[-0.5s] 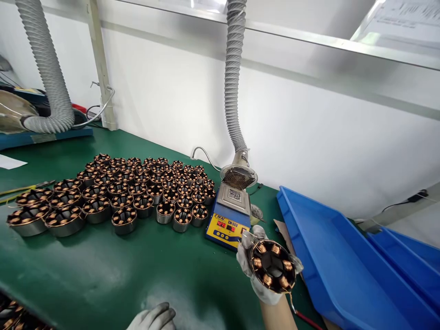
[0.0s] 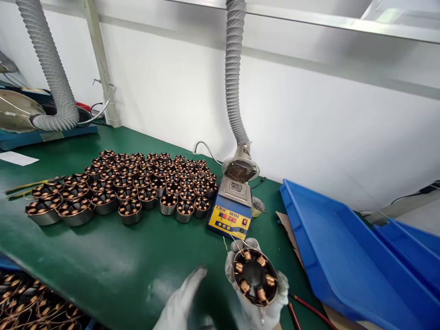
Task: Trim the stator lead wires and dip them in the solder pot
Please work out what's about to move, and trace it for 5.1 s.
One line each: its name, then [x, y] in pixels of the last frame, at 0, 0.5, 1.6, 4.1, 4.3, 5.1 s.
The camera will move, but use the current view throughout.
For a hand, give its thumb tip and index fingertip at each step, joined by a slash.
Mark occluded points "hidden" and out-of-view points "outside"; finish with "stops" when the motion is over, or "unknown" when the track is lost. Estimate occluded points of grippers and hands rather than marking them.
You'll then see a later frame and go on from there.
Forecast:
copper-wound stator: [255, 276] [219, 300] outside hidden hidden hidden
red-handled wire cutters: [297, 308] [297, 308] [257, 319] hidden hidden [235, 261]
left hand: [205, 319]/[205, 274] outside/[217, 268] [196, 319]/[222, 305] unknown
right hand: [279, 268]/[247, 242] [267, 284]/[273, 276] outside/[248, 315] unknown

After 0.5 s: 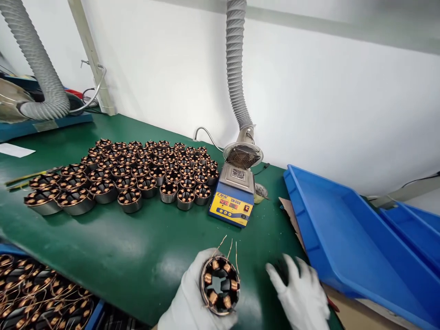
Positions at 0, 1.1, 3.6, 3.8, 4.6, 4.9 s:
copper-wound stator: [220, 284] [217, 320] hidden hidden hidden hidden
copper-wound stator: [129, 199] [129, 199] [129, 199] [129, 199] [130, 200] [141, 218]
red-handled wire cutters: [326, 301] [255, 304] hidden hidden [237, 245] [238, 247]
left hand: [232, 315]/[218, 253] [197, 302]/[222, 289] unknown
right hand: [268, 268]/[274, 259] [261, 310]/[248, 295] unknown

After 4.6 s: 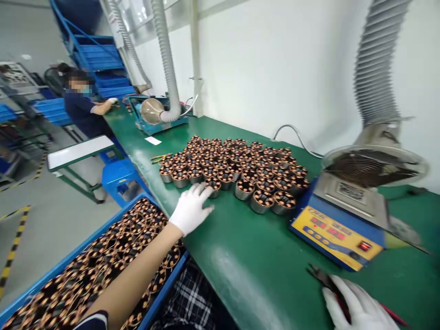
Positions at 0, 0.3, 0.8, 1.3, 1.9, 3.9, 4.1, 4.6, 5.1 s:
copper-wound stator: [212, 187] [217, 205] [273, 297] [275, 303] [296, 318] hidden outside [289, 308] [268, 303]
red-handled wire cutters: [333, 289] [335, 291] [347, 303] stops
left hand: [209, 204]/[210, 189] [225, 210]/[221, 208] [277, 315]/[287, 307] [285, 315]/[287, 306] outside/[306, 325] [311, 317]/[304, 291] [290, 249]/[282, 251] [272, 239]/[267, 235] [277, 237]/[273, 238]
right hand: [324, 287]/[327, 278] [331, 285]/[331, 275] [294, 297]/[291, 304] [434, 320]/outside outside/[286, 280] unknown

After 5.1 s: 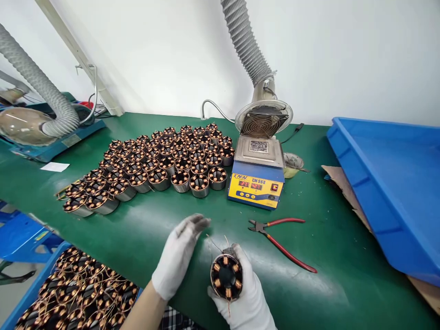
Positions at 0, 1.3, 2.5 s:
left hand: [201, 224]/[206, 222] [229, 265]/[229, 239] [211, 242]/[219, 242]
right hand: [211, 284]/[234, 245] [216, 282]/[233, 244] [215, 286]/[231, 253]

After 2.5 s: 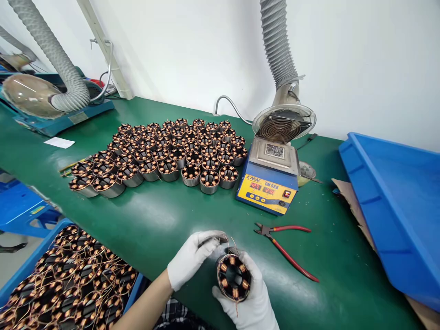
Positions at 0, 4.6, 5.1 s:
copper-wound stator: [234, 277] [324, 153] [296, 225]
right hand: [220, 283]/[239, 253] [296, 161]/[328, 140] [294, 224]/[317, 210]

